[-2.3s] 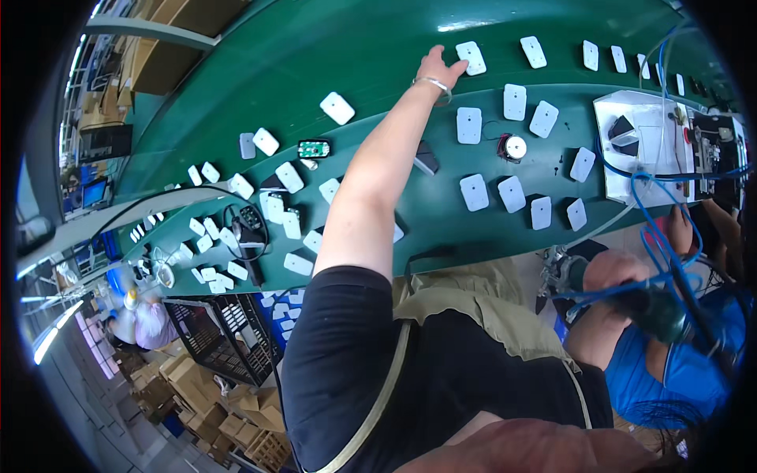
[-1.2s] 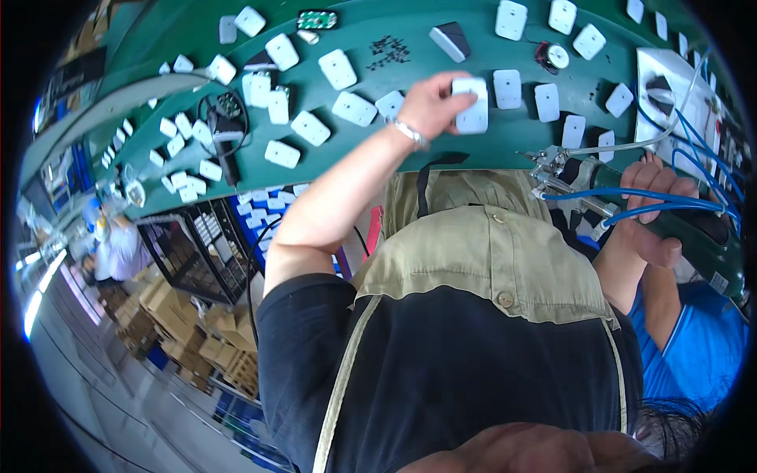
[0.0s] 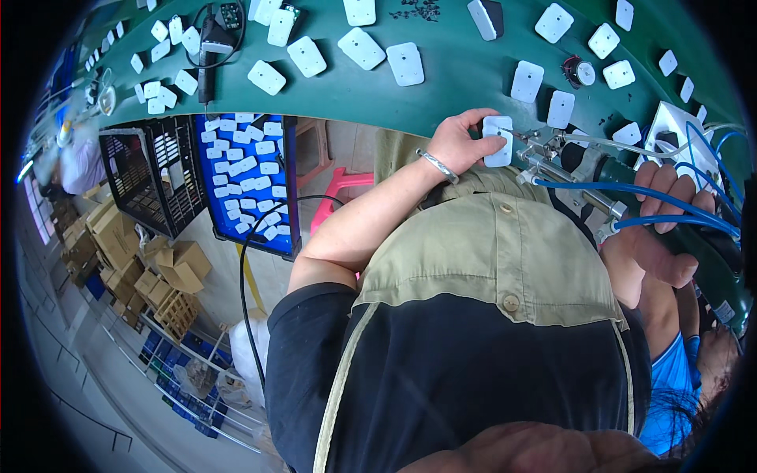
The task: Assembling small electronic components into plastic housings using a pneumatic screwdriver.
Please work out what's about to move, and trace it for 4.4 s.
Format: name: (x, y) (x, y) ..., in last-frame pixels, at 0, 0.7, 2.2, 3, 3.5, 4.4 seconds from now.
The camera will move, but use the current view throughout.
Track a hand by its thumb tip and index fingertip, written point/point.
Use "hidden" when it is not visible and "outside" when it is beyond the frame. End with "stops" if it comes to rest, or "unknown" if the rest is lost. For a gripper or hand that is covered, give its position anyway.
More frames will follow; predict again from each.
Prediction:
green pneumatic screwdriver: (674, 225) (668, 232) (669, 233) (657, 234) (667, 251) (679, 260)
white plastic housing: (498, 141) (466, 125) (460, 107) (504, 128) (466, 95) outside
left hand: (510, 143)/(506, 120) (479, 127)/(473, 104) (473, 107)/(467, 89) (507, 124)/(505, 104) (480, 91)/(476, 74) outside
right hand: (688, 303)/(700, 214) (689, 305)/(694, 231) (683, 314)/(702, 231) (677, 324)/(682, 252) (676, 327)/(690, 264) (656, 294)/(679, 255)

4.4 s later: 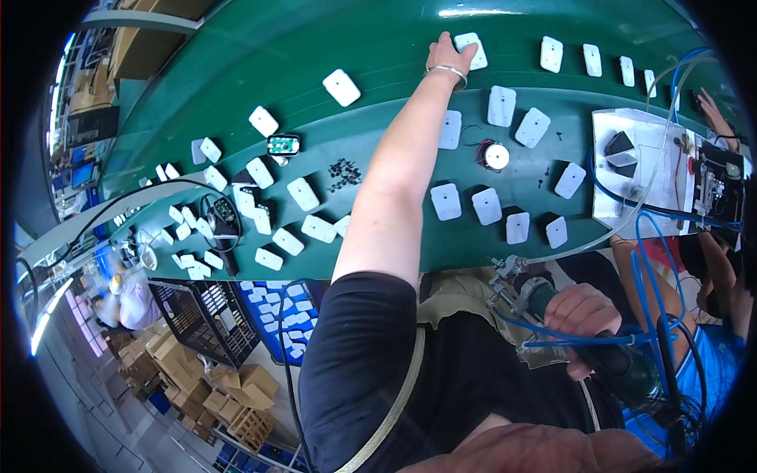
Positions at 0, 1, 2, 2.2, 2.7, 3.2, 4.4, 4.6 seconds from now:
green pneumatic screwdriver: (591, 337) (567, 337) (556, 331) (562, 337) (544, 346) (542, 343) (551, 344) (547, 347)
white plastic housing: (471, 51) (424, 284) (389, 285) (403, 284) (437, 284) (435, 286) (428, 277) (425, 279)
left hand: (481, 50)/(454, 36) (452, 262)/(446, 244) (419, 259)/(411, 244) (432, 261)/(424, 245) (466, 269)/(459, 249) (466, 271)/(459, 249) (451, 254)/(450, 235) (450, 256)/(448, 237)
right hand: (568, 376)/(583, 337) (586, 398)/(585, 334) (576, 378)/(574, 322) (587, 387)/(577, 336) (572, 410)/(569, 346) (562, 409)/(563, 349) (568, 409)/(572, 352) (569, 405)/(565, 355)

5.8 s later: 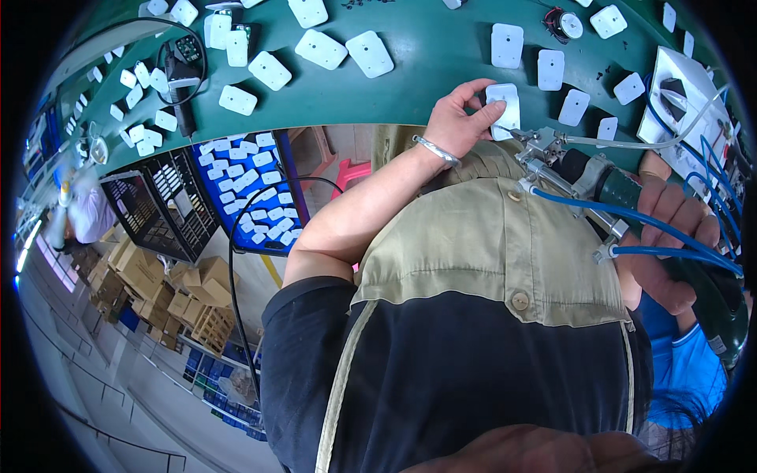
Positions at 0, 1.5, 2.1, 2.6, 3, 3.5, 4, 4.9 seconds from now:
green pneumatic screwdriver: (668, 231) (697, 251) (699, 255) (697, 245) (699, 246) (700, 233) (683, 213) (672, 208)
white plastic housing: hidden outside (652, 45) (643, 41) stops
white plastic housing: hidden hidden hidden outside outside outside (472, 116) (485, 125)
left hand: (506, 108)/(500, 88) outside (640, 53)/(653, 47) outside outside outside (484, 117)/(476, 94) (494, 125)/(486, 97)
right hand: (679, 329)/(705, 250) (670, 289)/(697, 242) (671, 293)/(698, 246) (673, 280)/(695, 236) (677, 278)/(699, 238) (686, 294)/(702, 233) (711, 312)/(707, 227) (689, 314)/(694, 218)

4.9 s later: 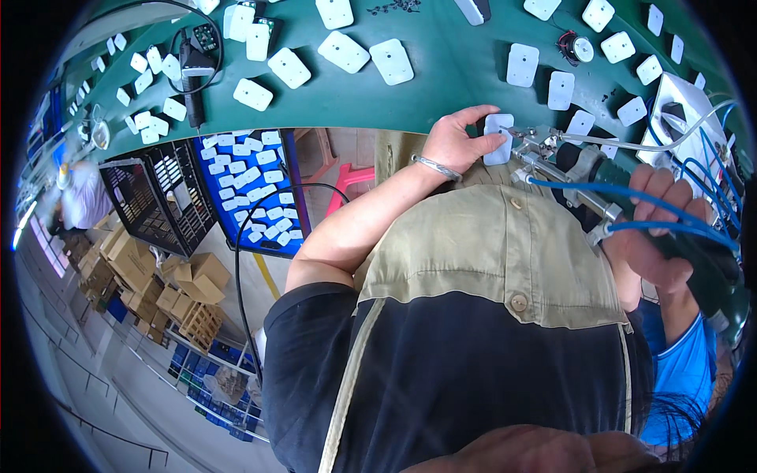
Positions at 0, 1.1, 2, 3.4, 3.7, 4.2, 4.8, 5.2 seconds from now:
green pneumatic screwdriver: (668, 222) (661, 249) (661, 253) (674, 263) (677, 247) (680, 262) (675, 249) (672, 247)
white plastic housing: (498, 138) (497, 133) (503, 129) outside outside stops
white plastic housing: (542, 6) (542, 6) (542, 6) (542, 6) (542, 6) (553, 7) (500, 133) (498, 144)
left hand: (505, 139)/(499, 111) (505, 130)/(499, 106) (504, 124)/(500, 104) outside outside (552, 11)/outside (508, 129)/(504, 108) (503, 143)/(502, 117)
right hand: (683, 314)/(688, 231) (663, 342)/(688, 266) (666, 342)/(693, 269) (659, 316)/(689, 261) (660, 308)/(685, 258) (657, 310)/(682, 262) (681, 330)/(690, 264) (682, 337)/(696, 262)

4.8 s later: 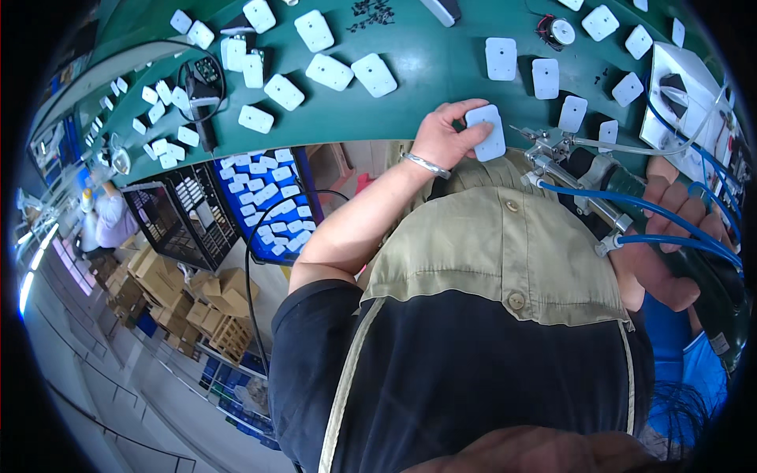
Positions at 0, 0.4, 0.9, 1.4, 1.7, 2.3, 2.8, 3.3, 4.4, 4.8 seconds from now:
green pneumatic screwdriver: (672, 234) (664, 231) (664, 233) (667, 237) (669, 230) (673, 254) (688, 276) (684, 287) (686, 267) (684, 267)
white plastic housing: (485, 132) (482, 145) (482, 141) (480, 147) (472, 143) outside (641, 41) (675, 59) (689, 63) (689, 63)
left hand: (495, 127)/(491, 107) (494, 142)/(490, 116) (495, 144)/(492, 116) (489, 146)/(495, 125) (481, 141)/(485, 122) outside (620, 39)/(618, 15) (669, 68)/(649, 48) outside outside
right hand: (683, 328)/(692, 250) (682, 337)/(694, 245) (675, 344)/(695, 252) (679, 342)/(698, 251) (680, 340)/(694, 251) (672, 323)/(688, 252) (665, 318)/(689, 268) (662, 310)/(677, 280) (658, 301)/(685, 257) (661, 311)/(669, 264)

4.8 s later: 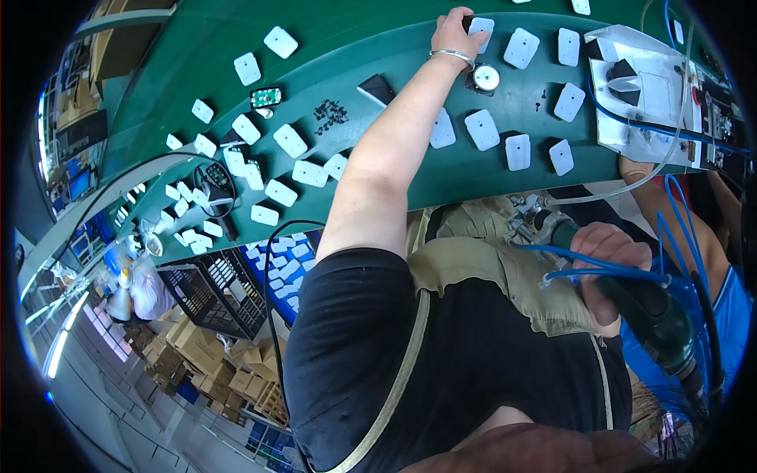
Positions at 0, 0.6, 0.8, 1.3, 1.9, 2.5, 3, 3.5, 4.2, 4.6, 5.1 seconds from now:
green pneumatic screwdriver: (617, 279) (568, 253) (559, 256) (551, 256) (568, 259) (556, 265) (553, 260) (555, 267) (546, 267) (544, 263) (584, 268)
white plastic housing: (480, 33) (432, 196) (444, 205) (452, 204) (425, 203) (443, 191) (445, 194) (444, 186) (449, 188) (447, 183) (375, 67)
left hand: (490, 39)/(472, 15) (438, 189)/(434, 171) (450, 202)/(446, 182) (460, 204)/(455, 183) (433, 197)/(428, 181) (440, 190)/(438, 171) (441, 192)/(436, 172) (437, 185)/(437, 165) (442, 187)/(444, 167) (439, 182)/(437, 163) (373, 69)/(361, 52)
right hand: (594, 328)/(599, 281) (592, 344)/(592, 262) (593, 358)/(593, 266) (583, 362)/(579, 269) (597, 343)/(604, 252) (577, 357)/(584, 270) (572, 341)/(575, 266) (574, 354)/(583, 273) (567, 355)/(573, 276) (563, 347)/(576, 274) (569, 321)/(590, 262)

